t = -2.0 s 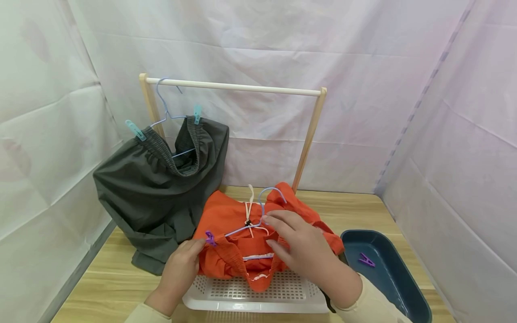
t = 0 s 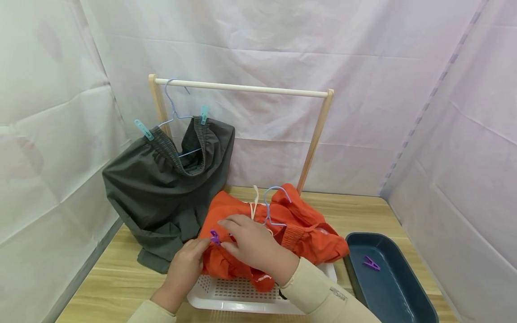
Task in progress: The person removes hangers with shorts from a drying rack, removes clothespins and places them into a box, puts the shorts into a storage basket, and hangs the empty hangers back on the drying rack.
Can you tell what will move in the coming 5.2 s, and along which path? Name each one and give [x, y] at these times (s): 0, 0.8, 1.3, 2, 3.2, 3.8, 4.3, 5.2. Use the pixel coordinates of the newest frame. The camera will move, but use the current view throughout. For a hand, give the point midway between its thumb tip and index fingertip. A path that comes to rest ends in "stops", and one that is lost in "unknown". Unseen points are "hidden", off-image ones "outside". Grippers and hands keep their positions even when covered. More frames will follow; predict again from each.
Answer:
purple clothespin: [215, 237] [215, 236] [214, 235] [214, 235] [212, 236] [221, 233] [231, 231] [265, 231]
right hand: [219, 237] [213, 237] [212, 239] [209, 241] [210, 241] [217, 235] [228, 232] [262, 236]

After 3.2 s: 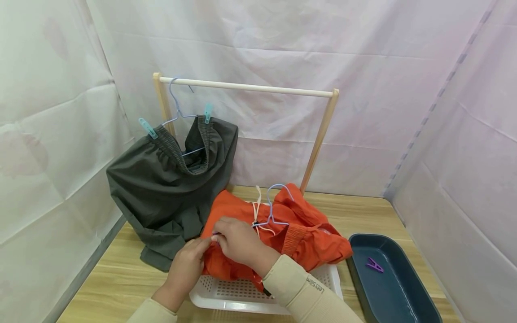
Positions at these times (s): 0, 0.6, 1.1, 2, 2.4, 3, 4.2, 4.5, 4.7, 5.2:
purple clothespin: [215, 235] [224, 233] [234, 231] [269, 232] [283, 233] [310, 236] [349, 239] [357, 239] [364, 242] [372, 248]
right hand: [212, 241] [220, 234] [231, 232] [265, 236] [279, 236] [308, 240] [346, 242] [355, 243] [361, 246] [369, 254]

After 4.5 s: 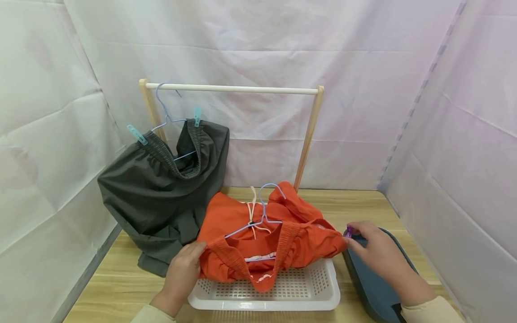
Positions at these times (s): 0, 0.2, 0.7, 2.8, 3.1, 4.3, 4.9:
purple clothespin: [349, 231] [356, 233] [365, 239] hidden hidden [374, 285] [374, 285]
right hand: [348, 236] [354, 238] [363, 246] unknown

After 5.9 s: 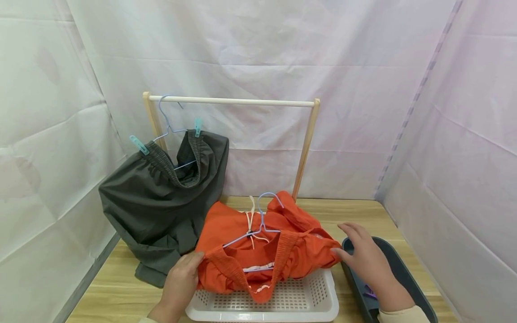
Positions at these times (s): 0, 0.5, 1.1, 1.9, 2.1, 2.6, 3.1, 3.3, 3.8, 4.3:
lavender wire hanger: [262, 240] [262, 240] [262, 240] [262, 240] [262, 240] [262, 240] [263, 242] [263, 243] [267, 244] [272, 242]
left hand: [197, 262] [198, 262] [198, 262] [198, 262] [198, 262] [197, 262] [200, 264] [202, 263] [209, 262] [218, 257]
right hand: [337, 240] [324, 239] [310, 235] [294, 237] [291, 238] [288, 241] [289, 245] [289, 244] [292, 244] [300, 243]

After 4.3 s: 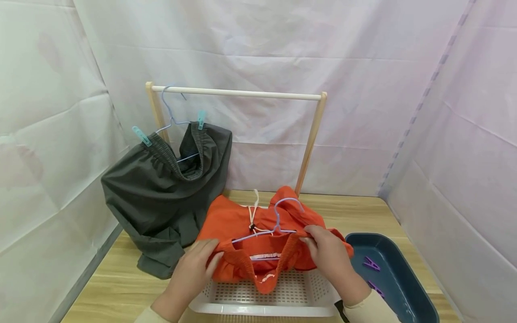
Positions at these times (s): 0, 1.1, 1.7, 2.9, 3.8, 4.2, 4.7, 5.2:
lavender wire hanger: [275, 238] [291, 230] [301, 229] [317, 225] [306, 228] [301, 231] [296, 234] [292, 236]
left hand: [220, 252] [219, 239] [213, 235] [211, 240] [224, 266] [226, 273] [228, 280] [228, 281]
right hand: [303, 240] [323, 231] [331, 231] [343, 231] [336, 233] [331, 235] [325, 236] [322, 239]

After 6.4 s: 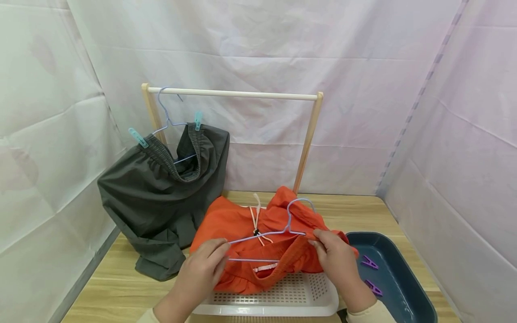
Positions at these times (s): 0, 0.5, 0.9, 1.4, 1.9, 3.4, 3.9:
lavender wire hanger: [284, 241] [283, 244] [280, 244] [270, 242] [266, 239] [219, 226] [217, 226]
left hand: [231, 254] [231, 253] [229, 252] [216, 248] [210, 243] [159, 231] [154, 229]
right hand: [313, 241] [310, 244] [307, 246] [301, 244] [298, 241] stops

